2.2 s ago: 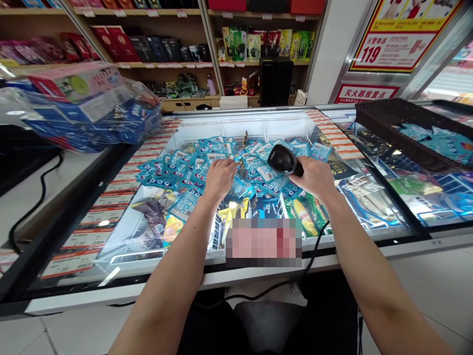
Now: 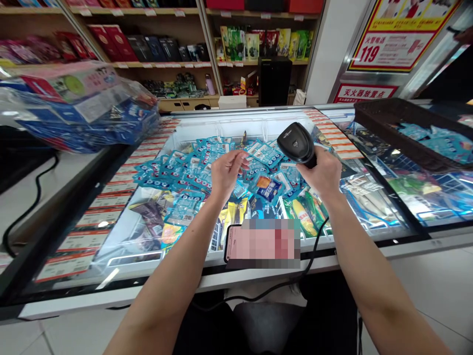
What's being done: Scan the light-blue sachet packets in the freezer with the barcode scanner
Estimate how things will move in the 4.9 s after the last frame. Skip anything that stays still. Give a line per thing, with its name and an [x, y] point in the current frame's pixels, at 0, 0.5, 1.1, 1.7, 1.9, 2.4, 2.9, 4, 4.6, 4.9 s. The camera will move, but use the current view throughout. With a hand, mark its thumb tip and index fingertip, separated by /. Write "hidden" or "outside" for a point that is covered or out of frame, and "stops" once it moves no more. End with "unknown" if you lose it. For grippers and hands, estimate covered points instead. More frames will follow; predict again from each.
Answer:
black corded barcode scanner: [297, 144] [289, 149] [288, 151] [275, 164] [270, 170] [266, 176] [265, 178] [275, 166] stops
light-blue sachet with dark-blue and orange front: [267, 188] [255, 210] [248, 184] [233, 155] [233, 153] [236, 154] [237, 155] [229, 165] [231, 164] [227, 165]
left hand: [243, 155]/[248, 157] [256, 204]/[250, 190] [237, 175]/[236, 180] [232, 162]/[228, 148] [231, 163]/[227, 144] [229, 165]/[233, 144] [229, 164]/[233, 143] [226, 170]/[229, 164] [231, 171]/[232, 164] [231, 170]/[230, 159]
right hand: [299, 161]/[307, 153] [294, 165]/[301, 157] [294, 165]/[300, 156] [284, 176]/[285, 166] [282, 180]/[281, 170] [278, 184]/[277, 174] [277, 186]/[276, 175] [284, 178]/[285, 167] stops

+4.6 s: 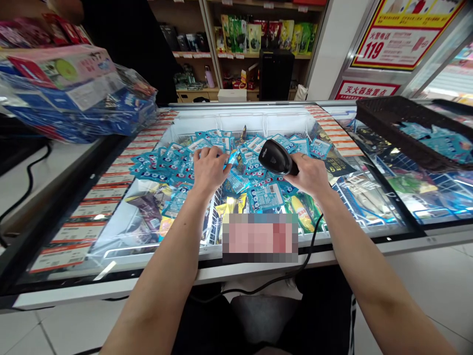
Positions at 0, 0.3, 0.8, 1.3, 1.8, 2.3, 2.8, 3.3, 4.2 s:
black corded barcode scanner: [277, 159] [277, 158] [278, 157] [279, 157] [284, 151] [281, 153] [276, 160] [274, 162] [282, 153]
light-blue sachet: [266, 195] [266, 195] [266, 195] [267, 194] [258, 170] [241, 150] [239, 148] [242, 150] hidden
left hand: [231, 165]/[232, 158] [231, 164]/[231, 153] [240, 161]/[232, 164] [260, 201]/[245, 193] [248, 168]/[239, 166] [230, 150]/[222, 148] stops
right hand: [286, 171]/[288, 161] [287, 171]/[288, 161] [287, 170]/[289, 161] [287, 170]/[290, 160] [290, 164]/[296, 155] [289, 165]/[294, 157] [283, 172]/[287, 162] [283, 172]/[285, 163] [290, 166]/[294, 157]

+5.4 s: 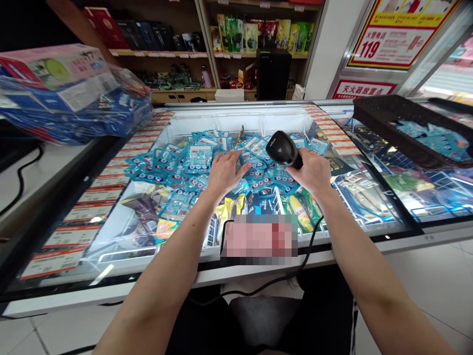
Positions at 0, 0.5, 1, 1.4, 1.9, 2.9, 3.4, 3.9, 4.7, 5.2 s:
black corded barcode scanner: [283, 150] [282, 151] [281, 153] [279, 154] [271, 163] [270, 164] [272, 161] [275, 159] [276, 157] [278, 154]
light-blue sachet: hidden hidden [234, 163] [235, 151] [234, 154] [233, 150] [222, 146] [210, 150] hidden hidden
left hand: [250, 165]/[243, 151] [252, 176]/[251, 161] [239, 160]/[244, 157] [227, 154]/[227, 136] [224, 153]/[224, 136] [224, 153]/[222, 138] [212, 150]/[209, 135] [209, 150]/[198, 135] [221, 164]/[227, 164] [254, 172]/[239, 171]
right hand: [290, 164]/[295, 156] [288, 165]/[294, 156] [288, 165]/[294, 157] [287, 167]/[291, 159] [280, 174]/[282, 164] [280, 176]/[281, 165] [281, 174]/[283, 163] [284, 172]/[286, 162] [285, 170]/[288, 160] [286, 168]/[290, 158]

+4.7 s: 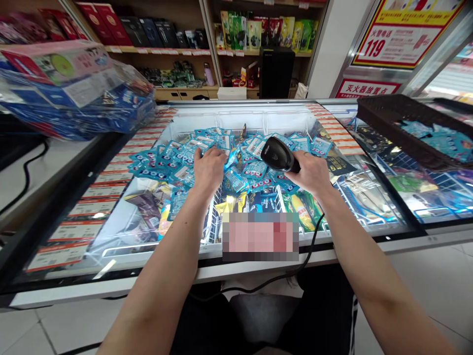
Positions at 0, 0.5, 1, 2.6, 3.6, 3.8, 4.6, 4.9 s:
light-blue sachet: hidden hidden [249, 170] hidden [236, 149] hidden hidden hidden
left hand: [224, 161]/[230, 162] [257, 170]/[241, 169] [255, 173]/[243, 165] unknown

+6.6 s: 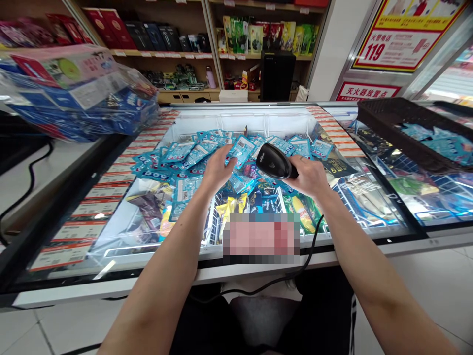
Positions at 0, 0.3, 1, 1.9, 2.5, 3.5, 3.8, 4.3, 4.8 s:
black corded barcode scanner: [275, 162] [276, 161] [275, 162] [271, 163] [263, 156] [278, 151] [276, 152] [281, 147] [280, 149]
light-blue sachet: hidden hidden hidden hidden hidden hidden hidden [257, 157] [244, 152]
left hand: [236, 158]/[233, 145] [235, 157]/[230, 144] [235, 157]/[232, 144] [235, 158]/[232, 144] [232, 155]/[228, 139] [254, 161]/[250, 156] [264, 163]/[251, 157] [267, 163]/[249, 156] [237, 155]/[228, 144]
right hand: [283, 174]/[286, 163] [284, 174]/[286, 163] [283, 174]/[285, 164] [279, 175]/[282, 164] [275, 166]/[275, 156] [287, 162]/[288, 154] [286, 163]/[287, 154] [289, 160]/[291, 151] [288, 161]/[290, 152]

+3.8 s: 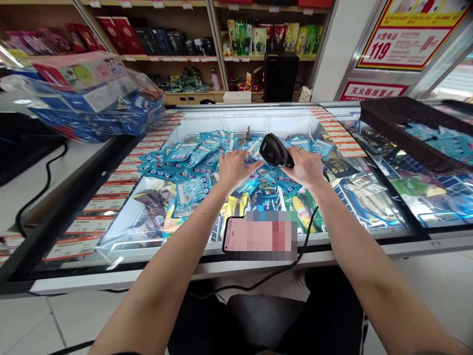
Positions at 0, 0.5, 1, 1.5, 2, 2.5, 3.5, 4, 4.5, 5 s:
black corded barcode scanner: [275, 152] [280, 147] [279, 149] [276, 152] [271, 158] [269, 158] [265, 162] [274, 155] stops
light-blue sachet: hidden [257, 157] [244, 152] [232, 152] [235, 151] [236, 148] [236, 147] [221, 146] hidden hidden
left hand: [263, 163]/[251, 157] [266, 163]/[249, 156] [237, 155]/[229, 144] [224, 151]/[221, 140] [227, 147]/[220, 136] [228, 145]/[226, 139] [227, 145]/[226, 138] [215, 145]/[211, 134] [238, 161]/[240, 157] [237, 157]/[237, 157]
right hand: [285, 163]/[286, 155] [288, 160]/[290, 151] [287, 161]/[289, 152] [285, 163]/[287, 155] [282, 167]/[281, 157] [280, 168]/[279, 158] [277, 172]/[276, 161] [284, 165]/[284, 156] [286, 163]/[288, 154] [286, 164]/[288, 155]

